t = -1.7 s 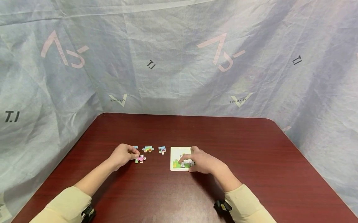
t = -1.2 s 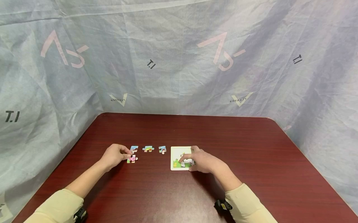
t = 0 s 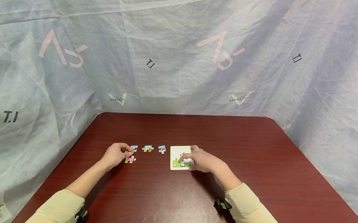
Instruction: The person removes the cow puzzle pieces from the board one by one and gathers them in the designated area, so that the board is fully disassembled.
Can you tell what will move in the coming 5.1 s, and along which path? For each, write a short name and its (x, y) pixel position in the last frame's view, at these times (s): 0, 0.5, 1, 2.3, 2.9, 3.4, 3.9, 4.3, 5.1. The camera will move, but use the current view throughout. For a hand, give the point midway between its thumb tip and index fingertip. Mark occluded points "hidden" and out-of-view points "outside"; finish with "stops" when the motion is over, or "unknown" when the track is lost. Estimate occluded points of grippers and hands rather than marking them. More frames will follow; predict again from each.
left hand: (134, 154) (152, 151) (179, 153) (183, 157) (184, 157) (183, 156) (183, 152) stops

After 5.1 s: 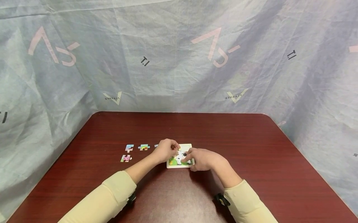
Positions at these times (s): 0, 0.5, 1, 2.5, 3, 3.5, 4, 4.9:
white cow-body puzzle piece: (180, 154) (180, 155) (179, 153) (143, 157) stops
left hand: (180, 152) (181, 151) (180, 148) (144, 154) (143, 154) (142, 154) (157, 150) (186, 154)

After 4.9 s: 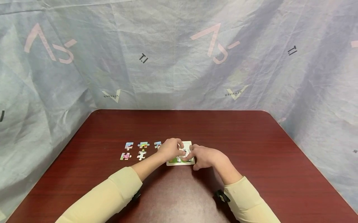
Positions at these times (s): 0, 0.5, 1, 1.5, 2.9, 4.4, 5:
black-spotted white puzzle piece: (186, 152) (186, 152) (187, 152) (186, 151) (171, 143) (157, 152) (157, 153)
left hand: (186, 151) (186, 152) (186, 150) (186, 150) (170, 142) (156, 151) (159, 150)

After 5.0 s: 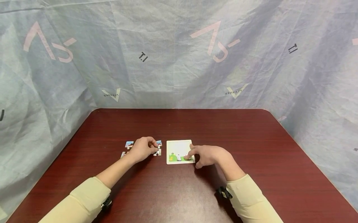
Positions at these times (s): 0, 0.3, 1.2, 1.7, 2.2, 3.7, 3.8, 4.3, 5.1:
green and yellow corner puzzle piece: (173, 158) (173, 158) (173, 158) (173, 158) (171, 157) (125, 169) (123, 169) (121, 168) (121, 168)
left hand: (159, 149) (168, 152) (175, 158) (175, 155) (171, 152) (128, 164) (127, 164) (124, 164) (134, 157)

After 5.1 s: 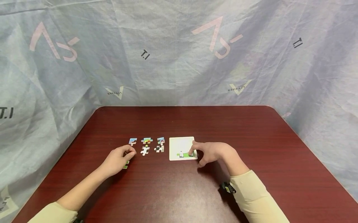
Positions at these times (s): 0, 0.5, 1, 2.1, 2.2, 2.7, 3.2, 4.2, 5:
cow-leg and grass edge puzzle piece: (183, 155) (183, 155) (183, 155) (184, 155) (184, 155) (177, 152) (162, 155) (145, 160) (143, 162)
left hand: (137, 154) (164, 154) (182, 154) (183, 153) (183, 153) (175, 149) (160, 152) (143, 158) (143, 158)

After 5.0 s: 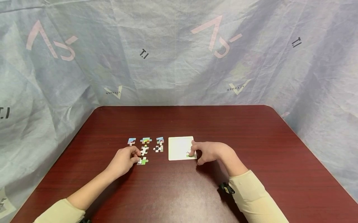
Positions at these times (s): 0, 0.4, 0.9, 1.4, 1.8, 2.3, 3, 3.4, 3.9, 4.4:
cow hind-leg corner puzzle piece: (190, 154) (190, 154) (190, 154) (190, 154) (190, 154) (190, 153) (190, 152) (190, 152) (187, 152) (172, 154)
left hand: (142, 158) (154, 158) (170, 158) (182, 154) (189, 152) (191, 153) (191, 152) (190, 150) (187, 149) (173, 150)
right hand: (198, 161) (198, 160) (196, 152) stops

